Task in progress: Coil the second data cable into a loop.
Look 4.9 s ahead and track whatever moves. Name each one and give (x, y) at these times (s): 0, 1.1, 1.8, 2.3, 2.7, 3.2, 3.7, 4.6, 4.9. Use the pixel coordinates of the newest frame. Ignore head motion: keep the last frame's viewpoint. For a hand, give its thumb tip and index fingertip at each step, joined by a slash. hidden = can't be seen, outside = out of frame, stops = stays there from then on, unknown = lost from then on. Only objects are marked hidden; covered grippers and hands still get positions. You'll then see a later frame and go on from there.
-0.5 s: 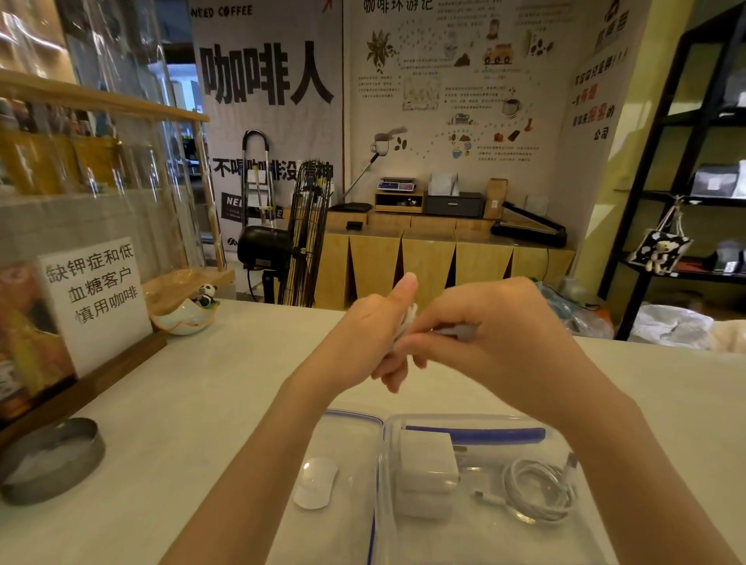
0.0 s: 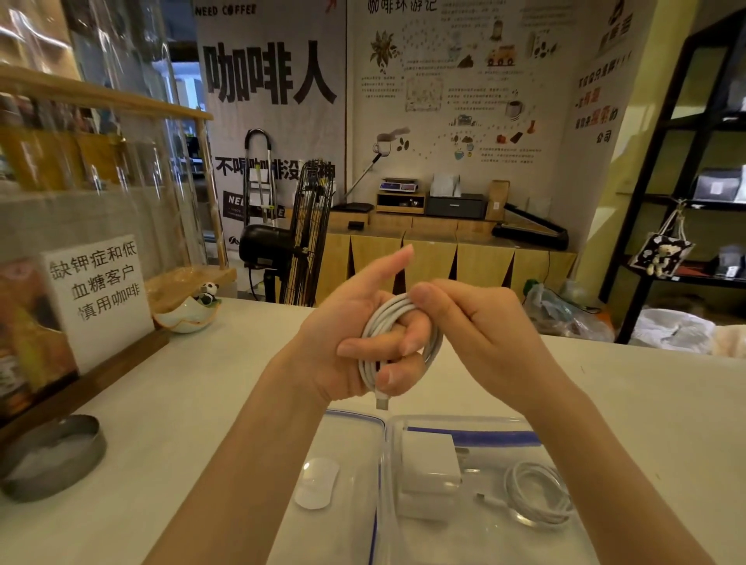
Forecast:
white data cable: (400, 341) (457, 308) (440, 327) (441, 311) (441, 304) (439, 291) (447, 333) (487, 466) (497, 521)
left hand: (428, 255)/(431, 348) (436, 283)/(466, 307) (436, 295)/(438, 326) (432, 277)/(452, 315) (427, 273)/(446, 306) (415, 265)/(432, 301) (435, 296)/(434, 334) (476, 428)/(463, 455) (476, 483)/(451, 512)
right hand: (408, 287)/(395, 314) (478, 248)/(473, 301) (445, 293)/(427, 311) (436, 290)/(429, 274) (440, 281)/(425, 282) (482, 254)/(427, 278) (479, 301)/(485, 342) (496, 440)/(494, 438) (505, 509)/(508, 509)

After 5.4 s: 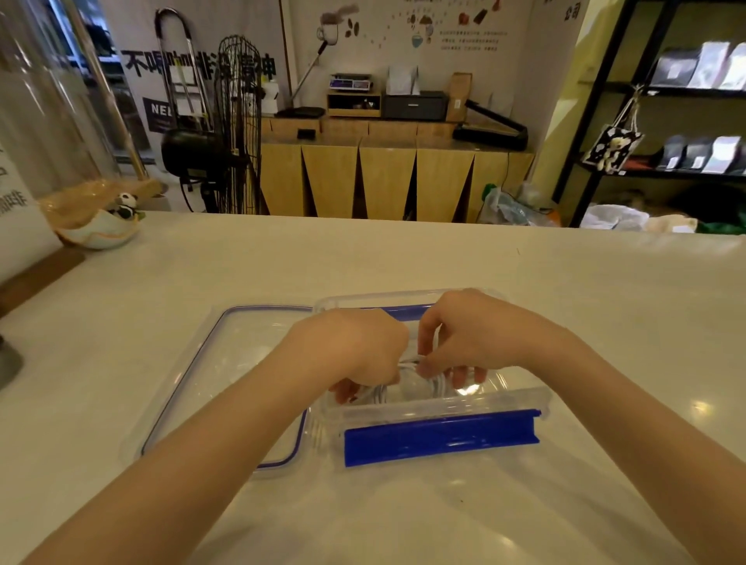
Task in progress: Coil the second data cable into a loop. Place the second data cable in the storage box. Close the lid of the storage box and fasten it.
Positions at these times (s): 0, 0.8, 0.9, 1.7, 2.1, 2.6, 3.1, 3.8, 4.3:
clear lid with blue seal: (231, 379) (231, 379) (231, 379) (204, 315) (273, 216) (454, 319) (444, 347) (428, 351) (432, 357)
left hand: (402, 370)/(379, 377) (267, 315)/(286, 310) (236, 338)/(246, 321) (125, 295)/(141, 305) (197, 192)/(238, 218) (427, 395)/(435, 343) (398, 423)/(408, 369) (390, 457)/(394, 368) (394, 423)/(394, 367)
right hand: (413, 370)/(416, 359) (290, 264)/(281, 260) (267, 275)/(264, 271) (288, 223)/(290, 226) (404, 165)/(396, 170) (529, 290)/(525, 281) (529, 329)/(528, 310) (459, 463)/(451, 373) (476, 430)/(447, 368)

